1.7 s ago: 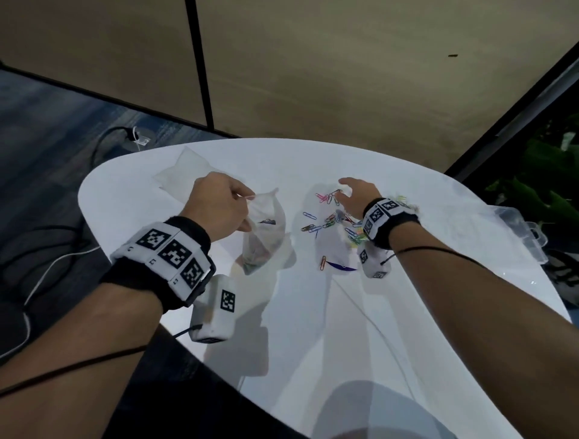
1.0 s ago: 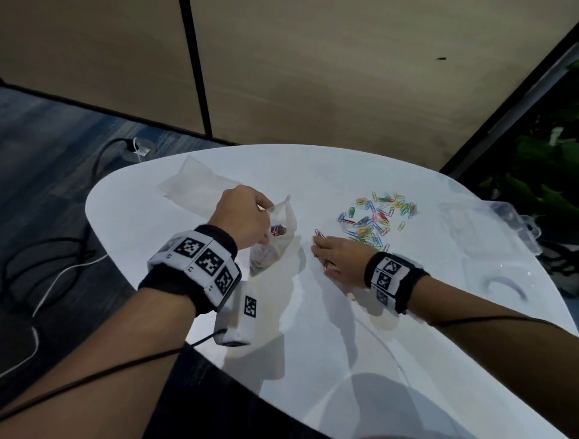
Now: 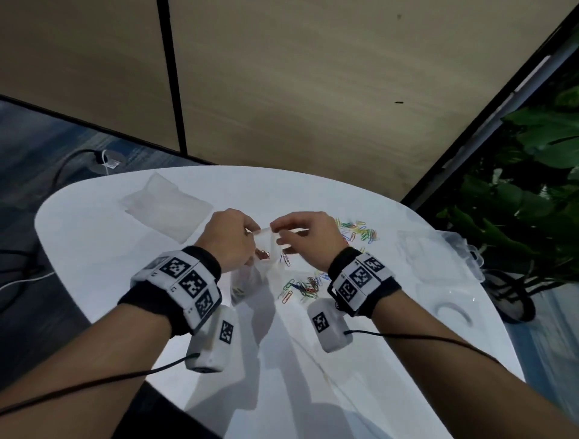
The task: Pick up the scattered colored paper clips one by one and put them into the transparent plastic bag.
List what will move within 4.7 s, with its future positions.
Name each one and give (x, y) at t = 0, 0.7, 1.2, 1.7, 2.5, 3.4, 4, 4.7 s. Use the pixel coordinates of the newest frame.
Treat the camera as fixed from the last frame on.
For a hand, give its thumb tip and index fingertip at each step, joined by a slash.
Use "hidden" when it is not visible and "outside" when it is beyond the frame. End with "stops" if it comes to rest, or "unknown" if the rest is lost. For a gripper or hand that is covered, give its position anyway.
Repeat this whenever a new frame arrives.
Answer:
transparent zip bag with paper clips: (254, 268) (252, 263) (261, 265) (283, 273) (281, 267) (283, 268) (287, 280) (286, 267)
bunch of colored paper clips: (353, 234) (353, 234) (353, 234) (353, 234) (353, 234) (353, 234) (353, 234) (327, 245)
left hand: (245, 237)/(261, 236) (235, 236)/(253, 234) (249, 240)/(267, 242) (284, 248)/(295, 252) (262, 242)/(281, 246) (269, 242)/(286, 246) (295, 245)/(306, 246) (283, 240)/(295, 241)
right hand: (284, 234)/(272, 230) (311, 312)/(305, 280) (343, 271)/(337, 272) (316, 245)/(312, 241) (326, 251)/(309, 250) (359, 279)/(349, 285) (306, 251)/(306, 248) (340, 231)/(338, 222)

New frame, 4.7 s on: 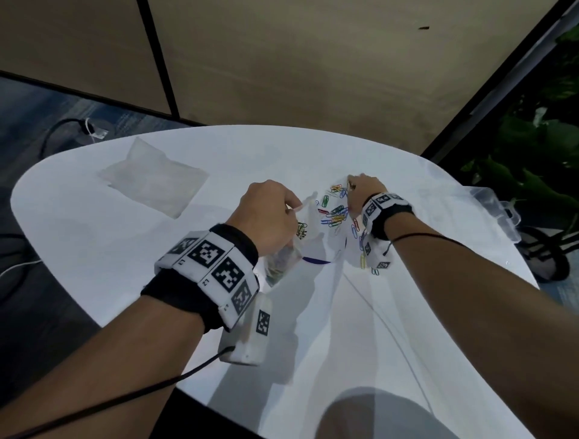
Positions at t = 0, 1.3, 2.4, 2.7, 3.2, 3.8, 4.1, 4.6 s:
transparent zip bag with paper clips: (291, 241) (283, 252) (280, 240) (286, 243) (289, 256) (278, 243) (277, 246) (299, 266)
bunch of colored paper clips: (337, 210) (360, 208) (356, 252) (378, 248) (378, 248) (378, 248) (357, 259) (383, 261)
left hand: (286, 210)/(300, 210) (284, 213)/(297, 209) (264, 213)/(277, 211) (278, 218)/(292, 221) (292, 221)/(305, 227) (267, 214)/(280, 213) (265, 215)/(276, 211) (296, 238)/(308, 244)
right hand: (352, 193)/(350, 184) (305, 223)/(293, 214) (345, 223)/(341, 228) (354, 212)/(354, 208) (298, 231)/(294, 229) (336, 192)/(326, 196) (345, 213)/(345, 207) (366, 233)/(357, 234)

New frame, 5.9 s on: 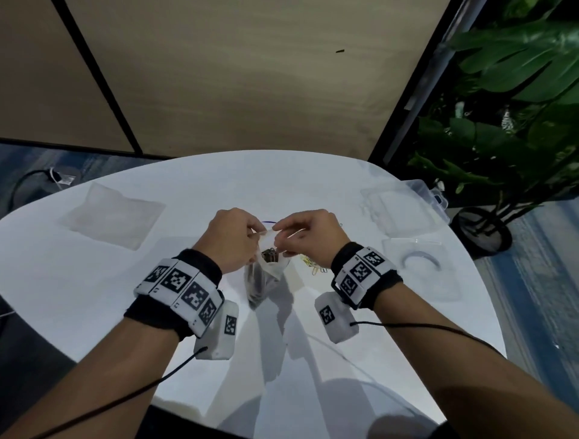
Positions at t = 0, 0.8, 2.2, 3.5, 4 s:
transparent zip bag with paper clips: (265, 270) (239, 254) (250, 268) (246, 260) (249, 259)
bunch of colored paper clips: (314, 263) (314, 263) (314, 263) (314, 263) (300, 277)
left hand: (253, 231)/(264, 234) (229, 225)/(241, 227) (249, 228)/(261, 228) (233, 229)/(245, 230) (237, 229)/(248, 229)
right hand: (280, 242)/(275, 233) (291, 240)/(282, 231) (269, 243)/(260, 247) (330, 286)/(313, 261) (333, 258)/(325, 263)

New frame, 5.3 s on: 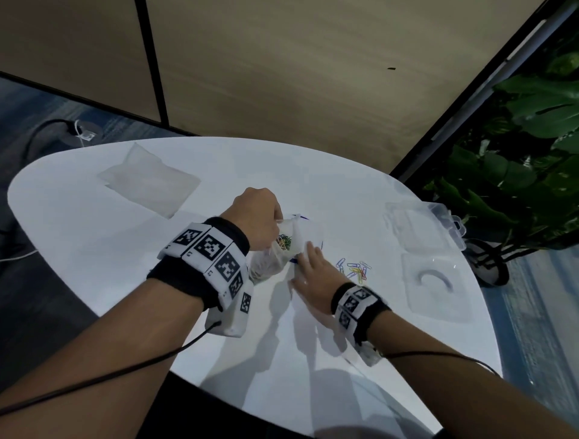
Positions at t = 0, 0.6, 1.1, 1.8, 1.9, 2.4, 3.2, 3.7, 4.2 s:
transparent zip bag with paper clips: (276, 249) (285, 253) (289, 253) (290, 260) (292, 254) (280, 258) (299, 269) (304, 268) (305, 267)
bunch of colored paper clips: (354, 270) (348, 277) (346, 286) (346, 286) (346, 286) (330, 269) (344, 287) (344, 285) (359, 280)
left hand: (266, 220)/(278, 223) (278, 225)/(288, 225) (283, 227)/(295, 231) (286, 223)/(298, 227) (289, 220)/(292, 226) (283, 226)/(282, 232) (307, 233)/(306, 240) (314, 236)/(314, 242) (317, 237)/(317, 243)
right hand: (295, 274)/(301, 249) (344, 286)/(342, 263) (349, 271)/(346, 276) (307, 238)/(303, 235) (325, 224)/(321, 226) (329, 286)/(323, 262) (351, 311)/(334, 287) (354, 289)/(353, 293) (349, 234)/(346, 239)

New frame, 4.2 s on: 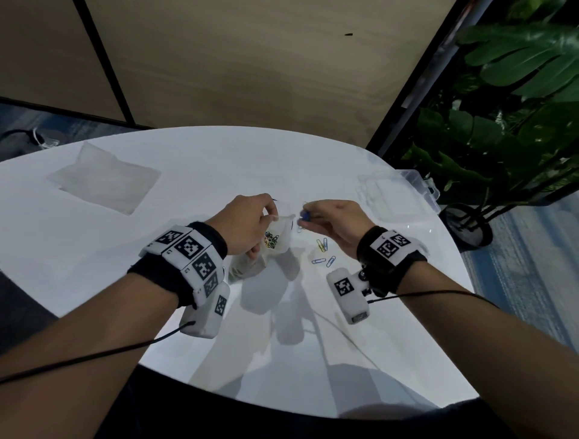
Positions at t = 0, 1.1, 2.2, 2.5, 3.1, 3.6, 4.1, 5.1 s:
transparent zip bag with paper clips: (264, 246) (259, 242) (262, 244) (262, 244) (263, 242) (259, 241) (261, 242) (228, 251)
bunch of colored paper clips: (323, 253) (320, 262) (319, 272) (319, 273) (304, 216) (322, 270) (302, 241) hidden
left hand: (273, 214)/(275, 221) (256, 208)/(261, 214) (264, 211)/(267, 217) (264, 210)/(267, 217) (265, 212)/(269, 218) (258, 209)/(263, 215) (259, 210)/(265, 216) (254, 211)/(248, 215)
right hand: (308, 208)/(306, 213) (338, 267)/(315, 259) (325, 277)/(324, 276) (326, 281)/(322, 277) (307, 225)/(312, 218) (320, 266)/(320, 258) (303, 240)/(303, 235) (243, 225)/(245, 228)

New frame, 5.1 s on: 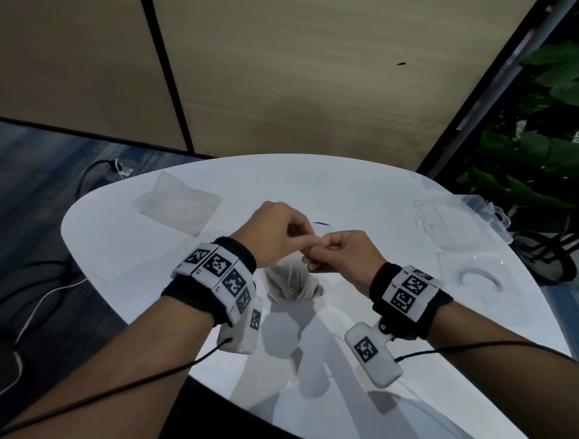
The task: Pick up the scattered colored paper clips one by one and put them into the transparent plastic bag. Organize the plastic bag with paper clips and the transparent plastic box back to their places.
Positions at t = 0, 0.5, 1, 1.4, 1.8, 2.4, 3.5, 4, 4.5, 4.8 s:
transparent zip bag with paper clips: (291, 277) (274, 285) (282, 278) (286, 269) (297, 247) stops
flat empty translucent plastic bags: (178, 204) (178, 204) (178, 204) (178, 204) (178, 204) (178, 200) (409, 267) (405, 271) (396, 256) hidden
transparent plastic box: (460, 223) (460, 223) (460, 223) (460, 223) (460, 223) (462, 218) (384, 265) (384, 265) (384, 265) (370, 270)
transparent box lid with handle: (479, 281) (479, 281) (479, 281) (479, 281) (479, 281) (479, 281) (485, 291) (488, 290) (470, 215) (389, 252)
left hand: (321, 239)/(314, 242) (301, 248)/(299, 253) (282, 245)/(282, 253) (261, 235)/(260, 240) (252, 227)/(262, 224) (188, 226)/(187, 215) (382, 272)/(412, 255) (393, 269)/(382, 274) (390, 252)/(391, 232) (337, 225)/(346, 219)
right hand: (308, 252)/(309, 254) (301, 260)/(303, 263) (314, 251)/(316, 255) (320, 245)/(320, 246) (332, 233)/(331, 235) (445, 246)/(451, 233) (473, 291)/(501, 266) (488, 301)/(530, 287) (513, 214)/(507, 207) (416, 251)/(417, 240)

